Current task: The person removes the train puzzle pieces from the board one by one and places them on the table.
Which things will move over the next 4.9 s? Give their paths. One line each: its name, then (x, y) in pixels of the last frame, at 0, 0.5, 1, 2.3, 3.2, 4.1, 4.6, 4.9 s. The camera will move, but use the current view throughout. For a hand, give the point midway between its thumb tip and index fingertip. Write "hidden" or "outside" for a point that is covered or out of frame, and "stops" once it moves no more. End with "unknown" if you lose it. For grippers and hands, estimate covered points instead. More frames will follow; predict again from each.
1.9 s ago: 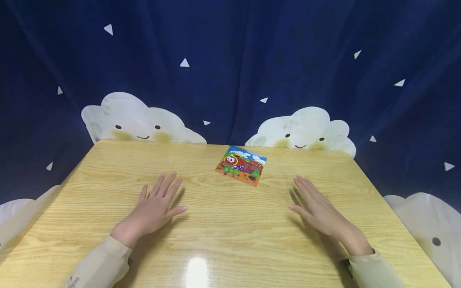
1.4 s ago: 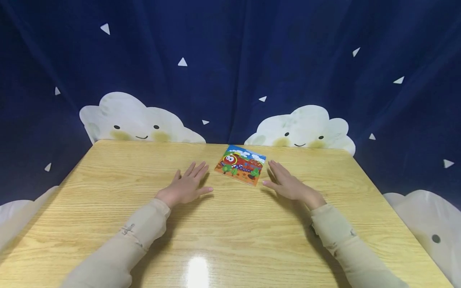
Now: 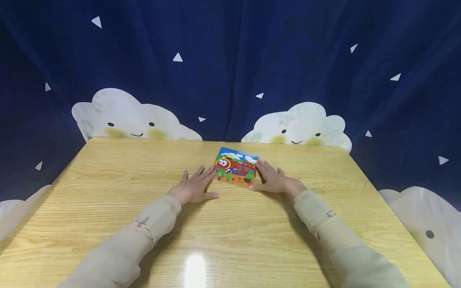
train puzzle board: (236, 169) (232, 178) (230, 191) (231, 225) stops
puzzle piece with cloud and red carriage roof: (250, 162) (247, 170) (245, 179) (246, 208) stops
puzzle piece with cloud and green hill: (239, 159) (234, 166) (230, 177) (229, 205) stops
puzzle piece with sky and train chimney: (226, 155) (221, 164) (216, 175) (213, 205) stops
puzzle piece with carriage windows and treetop: (248, 172) (246, 181) (244, 193) (247, 224) stops
puzzle piece with red engine and purple wheels: (236, 168) (232, 178) (230, 190) (230, 222) (230, 222) hidden hidden hidden
puzzle piece with train face: (223, 165) (219, 175) (215, 189) (213, 223) stops

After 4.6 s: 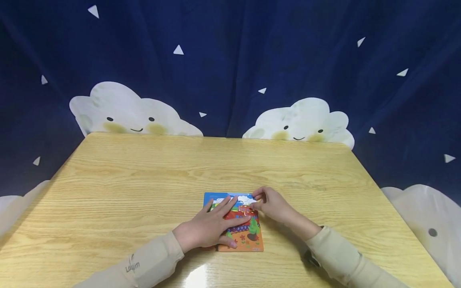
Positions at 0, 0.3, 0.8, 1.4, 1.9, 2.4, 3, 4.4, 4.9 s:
puzzle piece with cloud and red carriage roof: (247, 204) (248, 203) (267, 195) (320, 199) stops
right hand: (254, 201) (251, 199) (271, 193) (321, 197) (322, 200) (319, 194) (256, 197) (235, 199) (236, 198)

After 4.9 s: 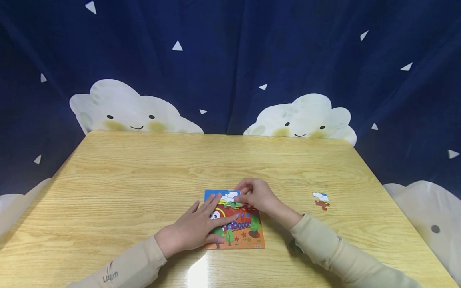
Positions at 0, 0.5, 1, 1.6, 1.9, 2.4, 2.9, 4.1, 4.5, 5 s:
puzzle piece with cloud and green hill: (232, 198) (266, 193) (296, 195) (300, 197) stops
puzzle piece with sky and train chimney: (212, 197) (212, 197) (212, 197) (212, 197) (212, 197) (212, 197) (212, 197) (213, 201) (224, 201) (266, 193)
right hand: (237, 195) (270, 191) (299, 192) (304, 196) (304, 196) (289, 191) (233, 195) (215, 204) (223, 197) (266, 190)

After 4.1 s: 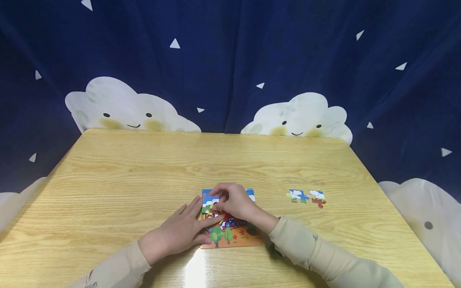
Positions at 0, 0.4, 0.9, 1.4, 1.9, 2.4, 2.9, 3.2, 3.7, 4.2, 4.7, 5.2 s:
puzzle piece with sky and train chimney: (211, 199) (222, 199) (263, 191) (277, 192) stops
puzzle piece with carriage windows and treetop: (248, 216) (248, 216) (248, 216) (248, 216) (248, 216) (248, 216) (248, 216) (248, 216) (247, 215) (247, 214) (250, 211) (281, 209)
right hand: (213, 202) (221, 195) (263, 188) (278, 189) (278, 191) (276, 190) (256, 206) (253, 211) (253, 210) (253, 210) (258, 206) (287, 204)

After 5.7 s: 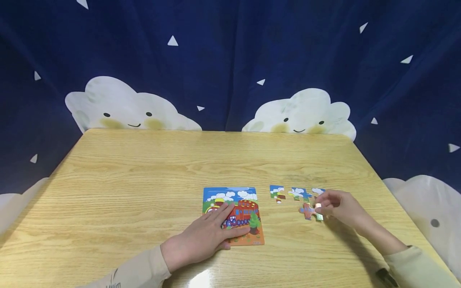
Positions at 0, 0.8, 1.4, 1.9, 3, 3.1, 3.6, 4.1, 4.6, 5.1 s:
puzzle piece with carriage windows and treetop: (311, 211) (326, 215) stops
puzzle piece with red engine and purple wheels: (232, 214) (232, 214) (232, 214) (232, 214) (231, 213) (231, 212) (232, 212) (234, 211) (262, 208) (286, 209)
right hand: (317, 206) (329, 211) (328, 205) (282, 197) (240, 203) (239, 203) (233, 207) (236, 205) (264, 203) (287, 203)

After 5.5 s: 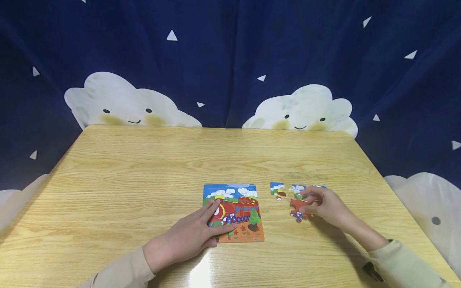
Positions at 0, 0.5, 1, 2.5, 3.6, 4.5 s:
puzzle piece with train face: (217, 212) (217, 212) (217, 212) (217, 212) (214, 212) (252, 206)
right hand: (300, 203) (307, 205) (305, 205) (224, 202) (219, 208) (256, 203)

